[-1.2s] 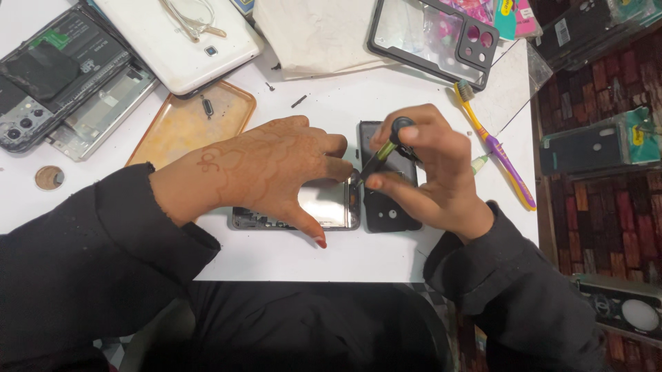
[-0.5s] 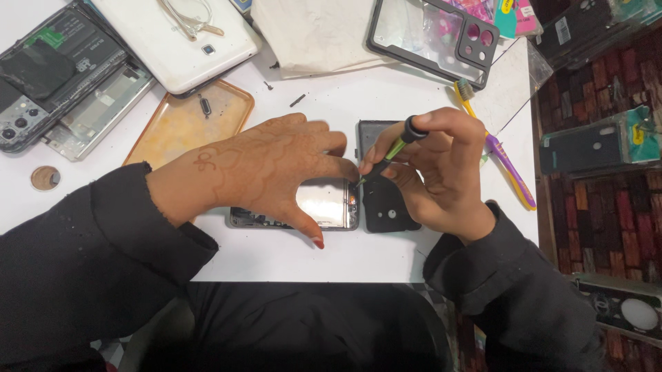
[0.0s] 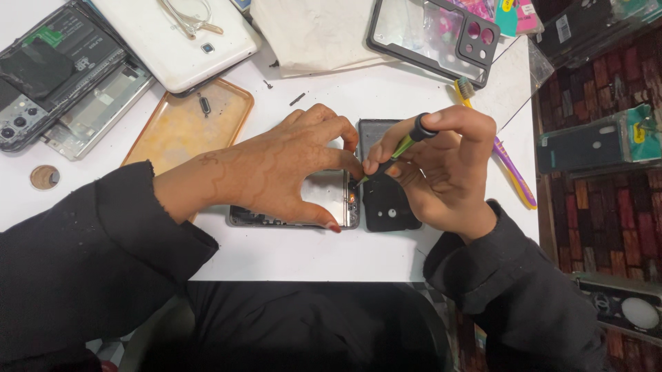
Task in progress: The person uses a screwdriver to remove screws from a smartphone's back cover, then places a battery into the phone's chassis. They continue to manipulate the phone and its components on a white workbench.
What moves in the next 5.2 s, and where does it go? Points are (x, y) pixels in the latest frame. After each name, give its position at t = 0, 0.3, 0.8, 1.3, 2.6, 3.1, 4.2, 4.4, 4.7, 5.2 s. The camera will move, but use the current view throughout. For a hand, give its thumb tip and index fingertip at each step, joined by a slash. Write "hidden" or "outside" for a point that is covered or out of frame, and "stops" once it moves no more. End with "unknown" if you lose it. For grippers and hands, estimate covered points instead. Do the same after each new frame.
green and black precision screwdriver: (400, 149) (398, 150) (400, 150) (386, 163) (396, 161) (403, 162) (421, 157) stops
translucent orange phone case: (186, 135) (186, 135) (186, 135) (186, 135) (186, 135) (186, 135) (186, 135) (186, 135) (186, 135) (197, 168)
left hand: (333, 234)/(359, 183) (331, 230)/(355, 184) (331, 229)/(356, 187) (322, 250)/(351, 186) (321, 251)/(352, 188) (328, 246)/(352, 191) (327, 181)/(354, 181) (332, 183)/(346, 180) (320, 165)/(338, 159) (201, 106)/(202, 113)
right hand: (391, 158)/(426, 122) (389, 160)/(423, 125) (390, 161)/(426, 124) (368, 188)/(406, 146) (391, 166)/(422, 142) (393, 168)/(433, 143) (405, 171)/(462, 139) (403, 172)/(456, 138) (405, 166)/(461, 135) (409, 162)/(457, 135)

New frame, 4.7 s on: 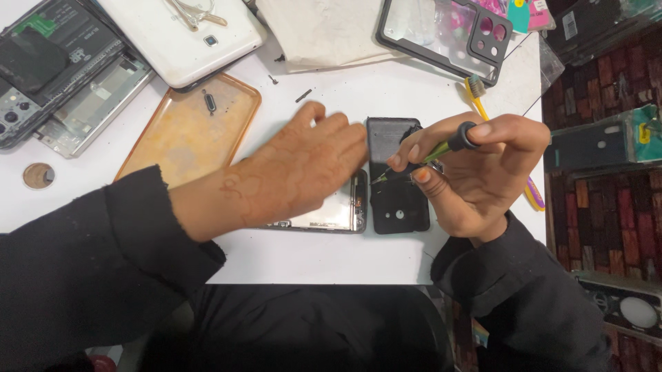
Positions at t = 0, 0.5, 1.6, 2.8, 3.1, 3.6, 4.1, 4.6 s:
green and black precision screwdriver: (435, 153) (436, 153) (452, 141) (456, 145) (437, 160) (418, 164) (415, 166) (409, 173)
translucent orange phone case: (189, 134) (199, 165) (200, 149) stops
left hand: (325, 163)/(344, 157) (202, 100)/(203, 107) (244, 115)/(220, 133) (315, 245)/(356, 163) (320, 237)/(354, 157) (318, 241)/(355, 159) stops
right hand: (416, 165)/(478, 134) (421, 161)/(475, 133) (432, 144)/(500, 122) (432, 159)/(503, 133) (421, 173)/(486, 131) (404, 176)/(452, 137) (403, 175)/(448, 142) (392, 195)/(446, 154)

